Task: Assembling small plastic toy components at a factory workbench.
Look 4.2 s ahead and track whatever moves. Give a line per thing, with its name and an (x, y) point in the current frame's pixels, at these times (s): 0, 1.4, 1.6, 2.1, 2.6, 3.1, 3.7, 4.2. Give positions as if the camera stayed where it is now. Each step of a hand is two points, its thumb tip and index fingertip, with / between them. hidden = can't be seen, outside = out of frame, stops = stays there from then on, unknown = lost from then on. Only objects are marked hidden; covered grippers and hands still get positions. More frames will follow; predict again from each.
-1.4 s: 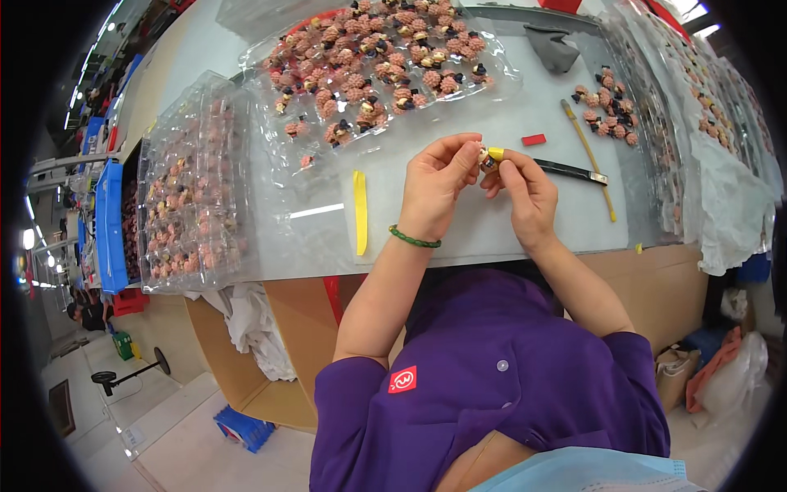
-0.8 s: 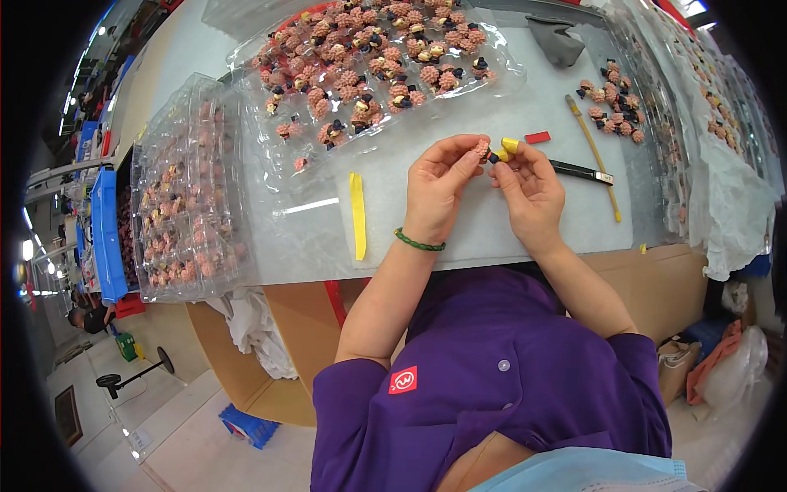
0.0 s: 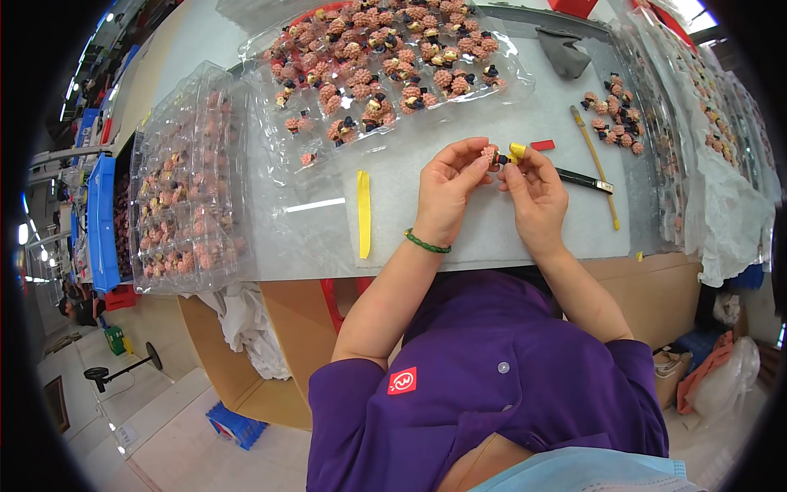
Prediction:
black and silver utility knife: (582, 180) (551, 166) (558, 160) (523, 162) (542, 175) stops
right hand: (509, 170)/(514, 148) (566, 180)/(564, 164) (568, 173)/(564, 152) (518, 166)/(523, 154) (508, 161)/(517, 154) stops

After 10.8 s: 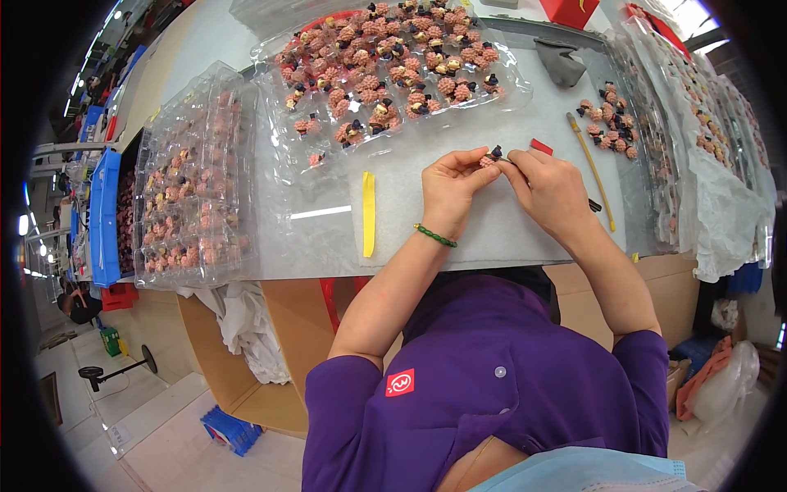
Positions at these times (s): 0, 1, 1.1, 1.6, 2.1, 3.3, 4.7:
black and silver utility knife: (546, 182) (545, 180) (545, 181) (540, 181) (540, 182) (543, 171) (588, 194)
left hand: (494, 170)/(488, 150) (495, 171)/(488, 150) (494, 171)/(487, 150) (493, 170)/(485, 148) (494, 171)/(486, 149) (494, 167)/(488, 146) (478, 152)/(488, 142)
right hand: (507, 168)/(515, 163) (506, 165)/(518, 168) (506, 165)/(517, 168) (505, 165)/(513, 164) (507, 168)/(513, 160) (522, 164)/(529, 152) (519, 154)/(521, 141)

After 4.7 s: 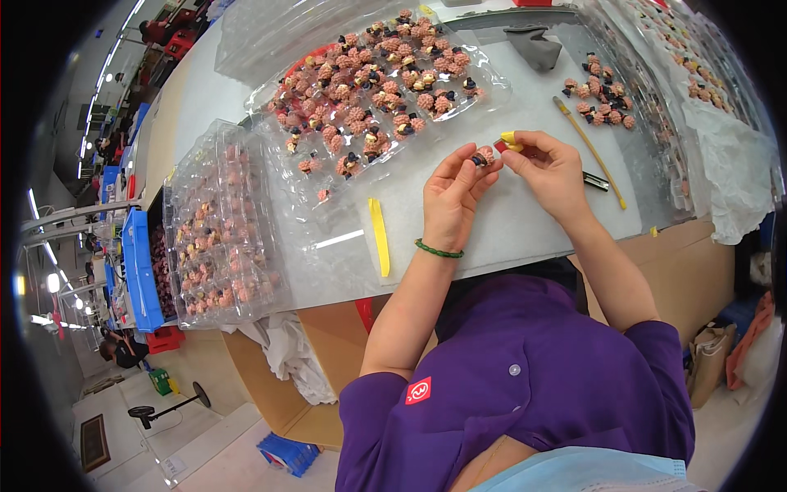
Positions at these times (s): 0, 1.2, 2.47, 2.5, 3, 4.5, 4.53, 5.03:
right hand: (508, 153)/(508, 138) (488, 162)/(499, 153) (492, 164)/(509, 163) (492, 162)/(509, 161) (493, 163)/(512, 163) (486, 154)/(488, 145) (486, 155)/(488, 146) (514, 161)/(514, 140)

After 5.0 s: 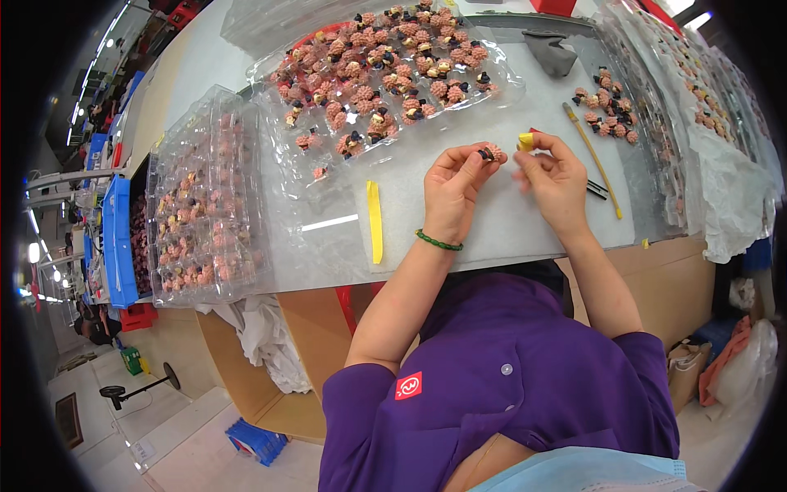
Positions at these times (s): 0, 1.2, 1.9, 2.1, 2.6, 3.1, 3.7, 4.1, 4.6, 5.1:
small pink toy figurine with dark hat: (492, 154) hidden hidden hidden hidden hidden hidden hidden (421, 181) (467, 179)
long yellow tape strip: (374, 223) (377, 203) (375, 225) (374, 232) (373, 248) (371, 227) (373, 209) stops
small yellow tape piece: hidden hidden hidden hidden hidden (382, 163) (433, 175) (442, 178) (474, 170) (494, 176)
left hand: (478, 155)/(482, 147) (376, 191)/(371, 188) (376, 192)/(376, 188) (378, 193)/(377, 190) (377, 196)/(376, 194) (371, 185)/(373, 181) (384, 197)/(367, 177) (384, 202)/(356, 174) (406, 179)/(407, 164) (470, 189)/(465, 160)
right hand: (522, 159)/(523, 138) (402, 183)/(381, 171) (383, 188)/(348, 182) (383, 189)/(345, 185) (377, 202)/(341, 203) (392, 155)/(373, 116) (447, 162)/(445, 124) (458, 166)/(453, 129) (489, 166)/(489, 121) (505, 170)/(509, 127)

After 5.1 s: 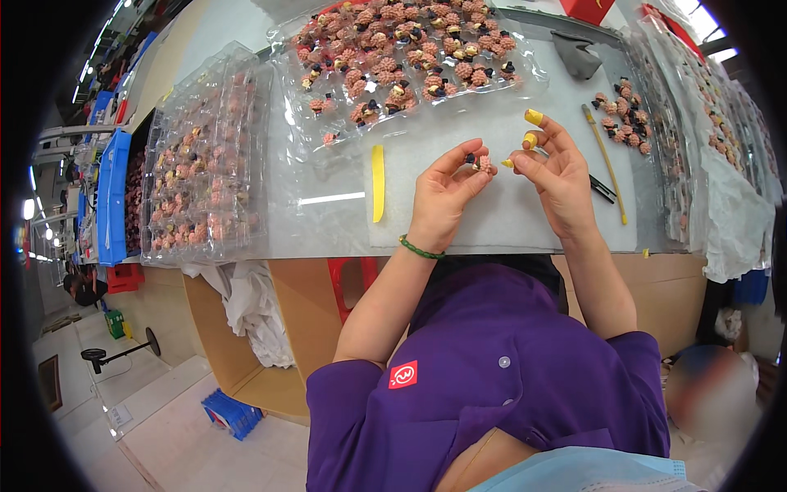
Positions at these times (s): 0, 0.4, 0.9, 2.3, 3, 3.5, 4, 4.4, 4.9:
small pink toy figurine with dark hat: (481, 162) (484, 165) (484, 168) (533, 194) (558, 179) (547, 192) (737, 213) (760, 199) (727, 176)
small yellow tape piece: (508, 162) (498, 169) hidden hidden (558, 171) hidden hidden hidden hidden
left hand: (483, 172)/(480, 144) (485, 178)/(479, 149) (489, 180)/(484, 156) (533, 201)/(532, 167) (549, 167)/(553, 169) (535, 171)/(543, 183) (544, 192)/(549, 198) stops
right hand: (521, 157)/(528, 117) (509, 162)/(518, 118) (497, 174)/(508, 124) (550, 205)/(549, 191) (582, 177)/(577, 158) (567, 201)/(570, 183) (729, 222)/(748, 217) (759, 199)/(764, 194) (734, 174)/(732, 154)

